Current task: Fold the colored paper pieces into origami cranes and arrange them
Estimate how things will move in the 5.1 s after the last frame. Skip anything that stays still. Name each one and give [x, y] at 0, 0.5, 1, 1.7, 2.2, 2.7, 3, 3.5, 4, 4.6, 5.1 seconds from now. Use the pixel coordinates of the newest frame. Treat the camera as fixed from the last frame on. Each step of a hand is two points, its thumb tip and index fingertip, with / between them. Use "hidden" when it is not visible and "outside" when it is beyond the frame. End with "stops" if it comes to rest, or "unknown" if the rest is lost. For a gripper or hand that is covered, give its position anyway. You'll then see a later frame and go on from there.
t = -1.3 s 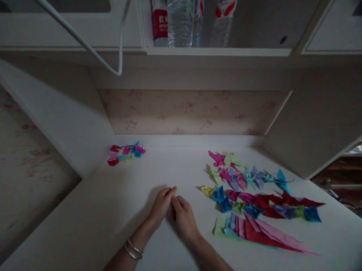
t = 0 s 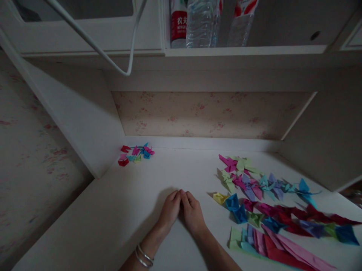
light green origami boat: [137, 159] [137, 159] [137, 159] [137, 159] [137, 159] [137, 159] [137, 159] [137, 159] [140, 159] [182, 189] [183, 190]
left hand: [182, 191]/[186, 197] [182, 190]/[186, 196] [183, 190]/[185, 198] [183, 192]/[185, 199] [183, 192]/[185, 200] [183, 193]/[184, 201] [157, 172]/[157, 181] [136, 164]/[136, 159] [138, 162]/[138, 164] [177, 185]/[174, 192] [177, 187]/[178, 184]
right hand: [182, 192]/[181, 204] [181, 191]/[181, 202] [183, 192]/[182, 203] [182, 194]/[181, 205] [182, 194]/[181, 205] [183, 194]/[180, 206] [177, 197]/[179, 209] [176, 195]/[178, 208] [176, 195]/[178, 207] [192, 184]/[190, 177] [192, 185]/[188, 186]

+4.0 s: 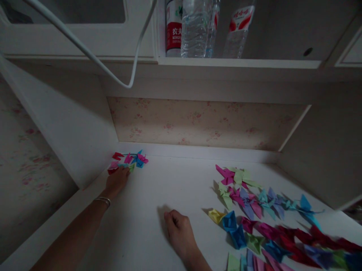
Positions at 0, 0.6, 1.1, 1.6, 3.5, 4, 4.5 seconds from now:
light green origami boat: [132, 168] [174, 207] [174, 208] [174, 210] [217, 237] [223, 237] [224, 238]
left hand: [129, 172]/[129, 174] [167, 202]/[165, 210] [167, 204]/[170, 200] [168, 206]/[167, 200] [208, 236]/[212, 238] [215, 238]/[218, 234] [203, 235]/[204, 227]
right hand: [167, 213]/[168, 228] [184, 200]/[183, 191] [184, 203]/[181, 203] [185, 203]/[181, 196] outside outside outside

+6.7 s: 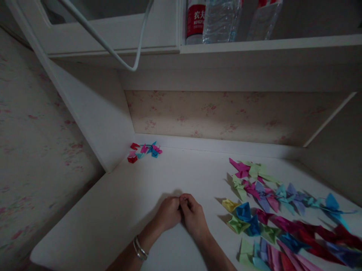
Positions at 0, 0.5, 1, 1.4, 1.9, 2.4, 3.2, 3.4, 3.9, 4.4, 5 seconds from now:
magenta origami crane: [157, 150] [163, 152] [169, 154] [175, 157] [185, 190] [193, 183] [185, 186] [186, 186] [190, 188] [191, 189] [194, 189]
right hand: [182, 197]/[178, 199] [179, 200]/[174, 203] [181, 198]/[176, 199] [181, 194]/[179, 196] [198, 186]/[191, 185] [200, 187]/[197, 187] [193, 192]/[191, 190] [195, 191]/[196, 186] [190, 196]/[191, 185] [190, 198]/[187, 190] [195, 195]/[197, 190]

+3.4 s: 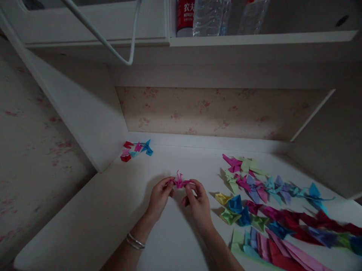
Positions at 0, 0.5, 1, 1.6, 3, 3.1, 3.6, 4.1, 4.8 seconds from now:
magenta origami crane: [180, 182] [184, 183] [184, 185] [188, 185] [188, 186] [188, 186] [187, 185] [186, 187] [185, 188]
left hand: [174, 182]/[175, 179] [179, 187]/[180, 185] [179, 188]/[181, 187] [182, 189]/[183, 186] [184, 191]/[184, 186] [184, 191]/[185, 186] [183, 190]/[185, 186] [183, 191]/[185, 185] [180, 188]/[182, 187]
right hand: [188, 187]/[190, 182] [184, 192]/[185, 181] [184, 193]/[181, 186] [189, 190]/[191, 186] [189, 190]/[192, 185] [189, 190]/[192, 185] [187, 191]/[190, 186] [185, 193]/[187, 186] [185, 194]/[187, 185]

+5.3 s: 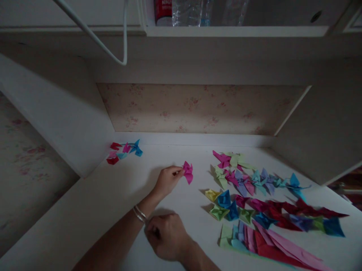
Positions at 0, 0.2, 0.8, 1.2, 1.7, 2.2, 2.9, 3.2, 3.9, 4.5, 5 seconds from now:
magenta origami crane: [188, 172] [204, 177] [210, 175] stops
red origami boat: [113, 160] [113, 160] [113, 160] [113, 160] [113, 160] [113, 160] [113, 160] [113, 160] [110, 161] [163, 181] [170, 193]
left hand: [184, 171]/[186, 170] [200, 175]/[202, 175] [205, 176]/[207, 173] [174, 179]/[177, 179] [171, 197]/[174, 196] [170, 200]/[174, 199] [157, 188]/[161, 188] [124, 163]/[126, 164] [113, 161]/[112, 164] [161, 188]/[161, 191] [166, 196]/[166, 196]
right hand: [154, 234]/[149, 237] [155, 234]/[153, 236] [154, 234]/[151, 234] [161, 201]/[158, 205] [162, 203]/[158, 206] [161, 206]/[157, 210] [158, 204]/[157, 210] [157, 201]/[156, 207] [160, 201]/[158, 206] [173, 192]/[177, 178] [174, 192]/[172, 190]

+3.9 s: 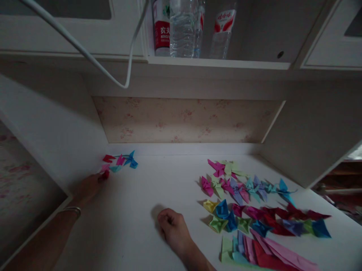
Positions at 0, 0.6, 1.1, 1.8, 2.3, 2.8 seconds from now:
red origami boat: [104, 175] [162, 195] [170, 208] stops
left hand: [108, 175]/[106, 178] [160, 202]/[160, 206] [166, 211]/[165, 211] [162, 203]/[160, 199] stops
right hand: [159, 216]/[157, 223] [172, 205]/[176, 190] [174, 206]/[172, 204] [177, 203]/[176, 201] stops

